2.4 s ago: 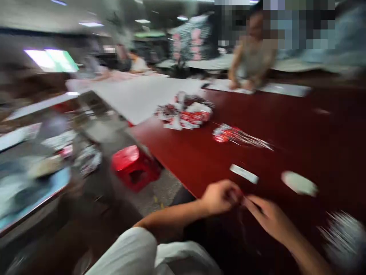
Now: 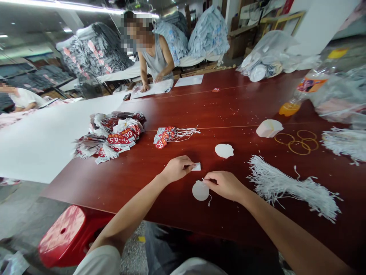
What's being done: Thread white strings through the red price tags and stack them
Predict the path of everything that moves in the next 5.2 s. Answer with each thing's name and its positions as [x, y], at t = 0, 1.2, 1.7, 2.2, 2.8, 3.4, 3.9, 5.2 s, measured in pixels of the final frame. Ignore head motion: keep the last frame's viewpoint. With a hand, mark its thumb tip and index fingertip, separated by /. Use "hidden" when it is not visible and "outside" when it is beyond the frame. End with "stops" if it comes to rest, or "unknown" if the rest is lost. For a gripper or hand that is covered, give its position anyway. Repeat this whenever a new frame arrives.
red price tag with white back: [201, 191] [206, 199] [161, 138] hidden hidden hidden hidden hidden
white string: [209, 196] [215, 189] [179, 132] hidden hidden hidden hidden hidden
small white label: [194, 167] [204, 197] [160, 131] hidden hidden hidden hidden hidden
red price tag with white back: hidden hidden hidden [224, 151] [227, 151] [213, 170] [213, 174] [207, 185]
white string: hidden hidden hidden hidden [221, 191] [218, 168] [216, 171] [212, 168]
small white label: hidden [189, 165] [189, 165] [189, 165] [189, 165] [189, 165] [189, 165] [204, 175]
left hand: [193, 167]/[196, 167] [208, 212]/[207, 199] [165, 142]/[159, 133] [190, 140]/[188, 136] [232, 155]/[232, 153] [212, 169]/[214, 166] [212, 174]/[213, 173] [209, 175]/[210, 173]
right hand: [206, 181]/[206, 185] [231, 173]/[229, 182] [185, 133]/[187, 128] [248, 180]/[252, 182] [224, 196]/[224, 197] [221, 169]/[224, 176] [218, 170]/[219, 174] [214, 172]/[216, 177]

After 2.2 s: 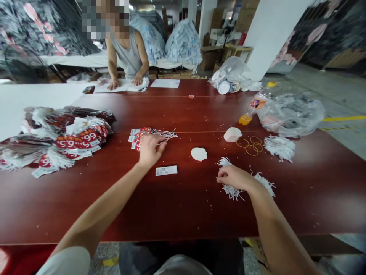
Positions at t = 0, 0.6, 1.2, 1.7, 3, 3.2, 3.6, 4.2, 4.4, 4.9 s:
red price tag with white back: [199, 154] [202, 155] [190, 174] [190, 177] [185, 189] [185, 190] [173, 194] hidden hidden hidden
white string: hidden [197, 193] [194, 171] [193, 174] [189, 172] [188, 174] [191, 174] hidden hidden hidden
small white label: [166, 170] [166, 170] [166, 170] [166, 170] [182, 180] [184, 188] hidden hidden hidden hidden
left hand: [167, 144]/[166, 140] [206, 158]/[206, 156] [189, 173]/[191, 169] [189, 178]/[190, 177] [186, 179]/[188, 177] [187, 186]/[188, 186] [171, 191]/[174, 188] [164, 154]/[164, 153] [196, 159]/[196, 153] [202, 154]/[201, 154]
right hand: [218, 180]/[221, 181] [200, 198]/[199, 198] [197, 172]/[199, 179] [195, 173]/[195, 176] [191, 175]/[193, 180] [193, 181]/[194, 184] [208, 159]/[209, 156] [206, 164]/[207, 162] [216, 177]/[217, 177] [207, 179]/[207, 181]

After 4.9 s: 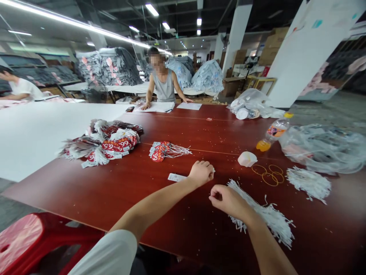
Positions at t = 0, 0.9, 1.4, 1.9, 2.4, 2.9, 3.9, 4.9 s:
red price tag with white back: [212, 171] [193, 190] [193, 200] [190, 212] [189, 211] [189, 208] hidden hidden
white string: hidden [197, 190] [200, 200] [194, 200] [198, 200] [193, 194] hidden hidden
small white label: [177, 178] [177, 178] [177, 178] [180, 178] [186, 185] [187, 197] hidden hidden
red price tag with white back: hidden hidden hidden hidden hidden hidden [204, 169] [193, 181]
left hand: [211, 172]/[210, 173] [191, 191]/[192, 189] [193, 206]/[192, 200] [179, 178]/[181, 179] [187, 186]/[189, 184] [189, 198]/[189, 200] [172, 164]/[174, 162] [192, 181]/[192, 180]
right hand: [213, 198]/[213, 200] [200, 190]/[200, 189] [199, 191]/[198, 194] [187, 192]/[187, 193] [193, 188]/[193, 195] [195, 194]/[194, 197] [210, 184]/[210, 183] [197, 192]/[197, 197]

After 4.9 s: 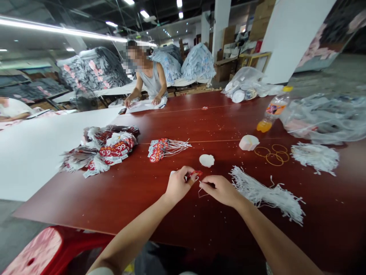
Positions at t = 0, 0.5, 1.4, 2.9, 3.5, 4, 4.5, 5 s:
red price tag with white back: [196, 175] [194, 185] [192, 202] [169, 183] [159, 147] hidden hidden hidden
white string: [200, 192] [199, 194] [202, 207] [191, 172] hidden hidden hidden hidden
small white label: [177, 175] [177, 175] [186, 177] [170, 182] hidden hidden hidden hidden
red price tag with white back: hidden hidden hidden hidden hidden [206, 160] [210, 162] [196, 180]
left hand: [195, 174]/[194, 174] [194, 184]/[196, 183] [185, 174]/[184, 175] [167, 181]/[174, 178] [167, 147]/[159, 140] [188, 159]/[189, 158] [211, 161]/[211, 162] [196, 180]/[195, 178]
right hand: [201, 185]/[202, 190] [200, 181]/[203, 186] [196, 191]/[196, 194] [210, 161]/[211, 159] [203, 164]/[204, 162] [229, 183]/[233, 186] [218, 193]/[212, 192] [208, 183]/[209, 189]

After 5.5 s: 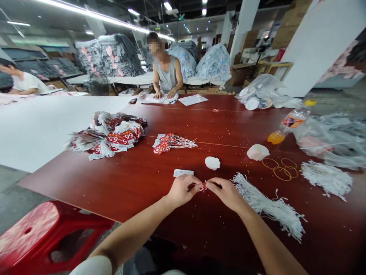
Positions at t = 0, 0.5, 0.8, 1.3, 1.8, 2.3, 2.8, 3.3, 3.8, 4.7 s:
red price tag with white back: [202, 187] [201, 203] [201, 202] [202, 198] [204, 207] [159, 144] hidden hidden hidden hidden
white string: [205, 184] [204, 196] [206, 194] [205, 185] [219, 201] [176, 147] hidden hidden hidden hidden
small white label: [184, 173] [187, 175] [190, 175] [198, 185] [207, 204] [156, 139] hidden hidden hidden hidden
red price tag with white back: hidden hidden hidden hidden hidden hidden [213, 164] [215, 163] [209, 166] [204, 182]
white string: hidden hidden hidden hidden hidden hidden hidden hidden [217, 182] [209, 189]
left hand: [202, 187]/[201, 187] [187, 179]/[188, 175] [189, 172]/[187, 174] [202, 186]/[202, 184] [205, 216]/[206, 210] [162, 146]/[162, 140] [169, 141]/[164, 133] [216, 170]/[215, 164] [212, 167]/[210, 167] [203, 182]/[204, 181]
right hand: [207, 184]/[207, 189] [204, 193]/[205, 194] [204, 190]/[203, 192] [207, 183]/[208, 190] [237, 188]/[235, 192] [182, 147]/[183, 141] [233, 188]/[236, 191] [233, 192]/[232, 193] [221, 184]/[218, 184] [211, 181]/[212, 180]

